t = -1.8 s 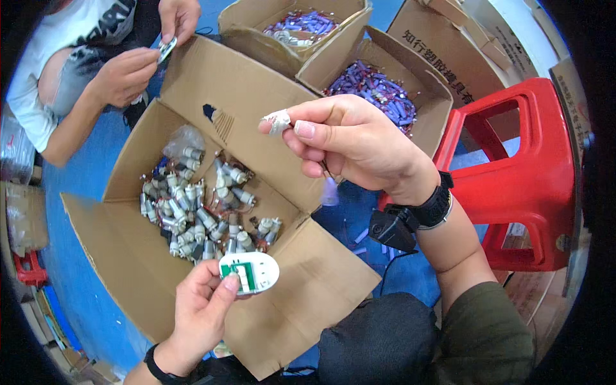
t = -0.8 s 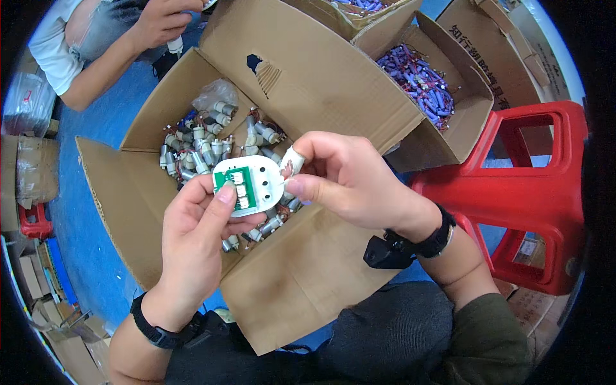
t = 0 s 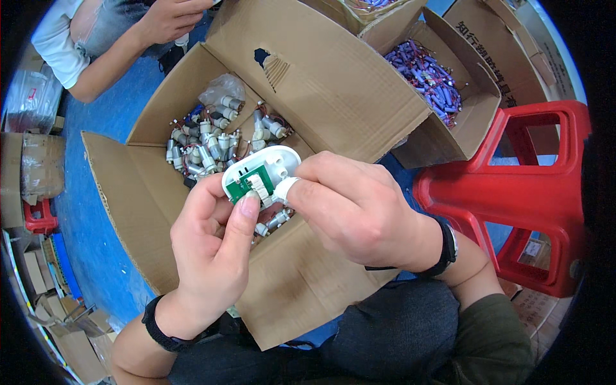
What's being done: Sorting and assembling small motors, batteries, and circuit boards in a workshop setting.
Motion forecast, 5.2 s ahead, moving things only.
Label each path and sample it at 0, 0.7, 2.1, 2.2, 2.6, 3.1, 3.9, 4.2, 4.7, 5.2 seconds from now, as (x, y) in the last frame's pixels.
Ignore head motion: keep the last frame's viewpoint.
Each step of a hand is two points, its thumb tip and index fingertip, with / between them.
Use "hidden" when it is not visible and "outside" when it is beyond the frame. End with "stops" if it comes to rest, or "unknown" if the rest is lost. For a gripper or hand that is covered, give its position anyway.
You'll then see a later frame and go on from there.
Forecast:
white oval housing with green circuit board: (261, 177) (263, 179) (262, 174) (263, 176) (262, 180) (264, 182) (242, 195) (241, 199) (245, 199) (247, 197)
left hand: (250, 200)/(252, 178) (251, 204)/(249, 176) (253, 199)/(252, 168) (253, 201)/(253, 172) (249, 201)/(256, 176) (250, 201)/(259, 177) (231, 199)/(238, 186) (231, 204)/(235, 191) (237, 200)/(242, 192) (243, 199)/(246, 190)
right hand: (304, 206)/(304, 197) (304, 211)/(305, 198) (297, 200)/(298, 189) (296, 202)/(297, 192) (297, 217)/(304, 205) (299, 217)/(308, 205) (411, 205)/(414, 200) (441, 141)/(460, 123) (422, 130)/(438, 117) (411, 189)/(420, 177)

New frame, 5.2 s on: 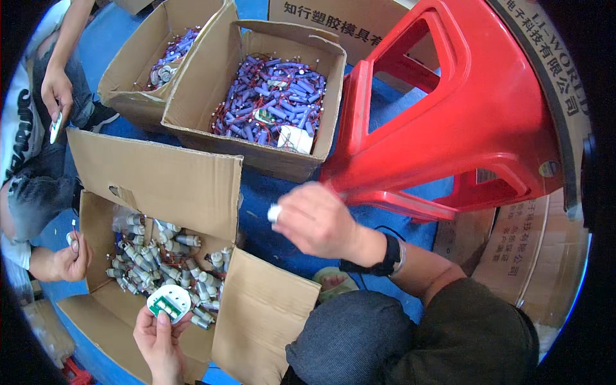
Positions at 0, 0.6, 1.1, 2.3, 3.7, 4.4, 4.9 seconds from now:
white oval housing with green circuit board: (168, 303) (167, 304) (169, 304) (194, 275) (202, 281) (202, 281) hidden
purple battery with wire lead: (303, 230) (303, 230) (309, 220) (296, 225) (205, 365) hidden hidden
left hand: (159, 311)/(161, 302) (156, 313)/(157, 301) (159, 313)/(158, 301) (193, 283)/(193, 283) (173, 364)/(180, 358) (124, 327)/(122, 315) outside
right hand: (282, 227)/(282, 212) (315, 218)/(314, 206) (310, 222)/(315, 215) (312, 215)/(309, 208) (278, 232)/(283, 212) (324, 367)/(318, 355) outside

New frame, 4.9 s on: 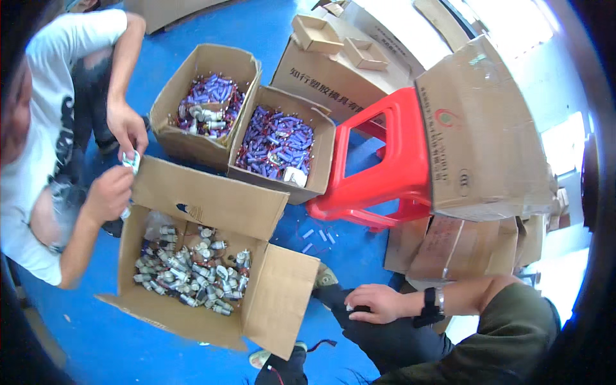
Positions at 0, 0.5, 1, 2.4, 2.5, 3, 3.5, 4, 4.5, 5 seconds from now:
purple battery with wire lead: hidden outside hidden (347, 379) (343, 374) (338, 359) (340, 361) (306, 286) (318, 286) (285, 286)
purple battery with wire lead: (307, 247) (307, 247) (307, 247) (307, 247) (307, 247) (303, 243) (310, 241) (338, 243) (332, 269) (288, 260)
bunch of purple wired batteries: (321, 236) (321, 236) (321, 236) (321, 236) (321, 236) (306, 236) (313, 239) (341, 239) (344, 258) (325, 204)
left hand: (275, 355)/(275, 352) outside outside (334, 377)/(339, 379) (329, 373)/(334, 376) (324, 358)/(332, 360) (326, 358)/(332, 361) (295, 278)/(298, 282) (333, 279)/(326, 275) (278, 270)/(276, 271)
right hand: (354, 317)/(354, 311) (425, 378)/(423, 369) unknown

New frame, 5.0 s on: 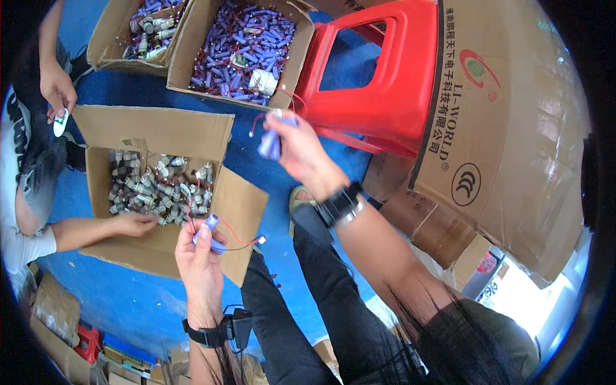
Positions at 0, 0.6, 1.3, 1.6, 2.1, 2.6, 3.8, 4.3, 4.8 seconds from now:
purple battery with wire lead: (214, 244) (224, 279) outside outside outside outside (433, 351) (435, 343) (431, 351)
purple battery with wire lead: (206, 228) (219, 267) outside hidden hidden hidden hidden hidden hidden
left hand: (205, 229)/(207, 224) (219, 263)/(220, 264) outside outside outside outside (431, 353)/(430, 351) (433, 345)/(433, 343) (430, 353)/(430, 351)
right hand: (266, 120)/(269, 117) (276, 98)/(278, 89) outside outside outside outside (356, 373)/(352, 374) (407, 356)/(406, 356) (409, 361)/(408, 361)

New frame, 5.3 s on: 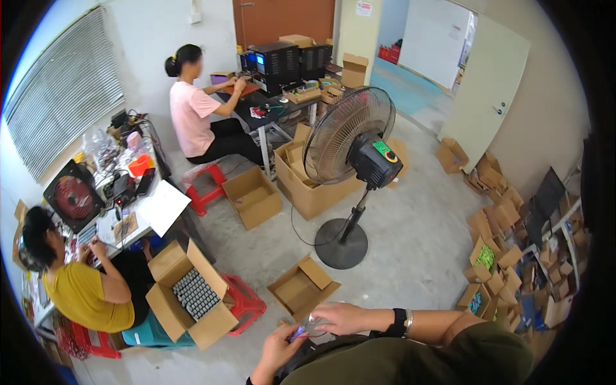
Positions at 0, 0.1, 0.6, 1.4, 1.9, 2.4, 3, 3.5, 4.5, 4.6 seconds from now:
purple battery with wire lead: (295, 335) (295, 324) (265, 320) (218, 304) (203, 247) (195, 218) hidden hidden (197, 186) (197, 188)
green-handled wire cutters: (280, 100) (280, 100) (280, 100) (280, 100) (280, 100) (280, 100) (280, 100) (279, 109) (278, 105) (267, 98)
left hand: (306, 336)/(301, 328) (304, 326)/(301, 319) (272, 316)/(273, 318) (222, 300)/(225, 300) (206, 243)/(209, 245) (198, 216)/(200, 220) (198, 193)/(202, 201) (201, 202)/(203, 208) (201, 183)/(202, 188) (199, 186)/(202, 190)
right hand: (317, 328)/(313, 320) (313, 319)/(310, 312) (371, 275)/(371, 271) (325, 267)/(329, 263) (227, 203)/(230, 206) (240, 151)/(241, 154) (279, 111)/(287, 115) (280, 116)/(291, 116) (290, 107)/(286, 109) (280, 101)/(277, 104)

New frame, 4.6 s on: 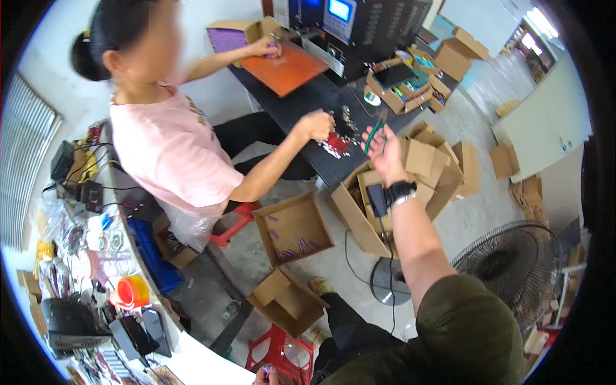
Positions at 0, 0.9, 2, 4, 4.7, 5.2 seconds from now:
purple battery with wire lead: (266, 371) outside outside outside outside outside
green-handled wire cutters: (374, 132) outside outside hidden outside (348, 353)
left hand: (268, 367)/(275, 371) outside outside outside outside outside
right hand: (385, 126)/(378, 131) outside outside outside outside (354, 338)/(358, 324)

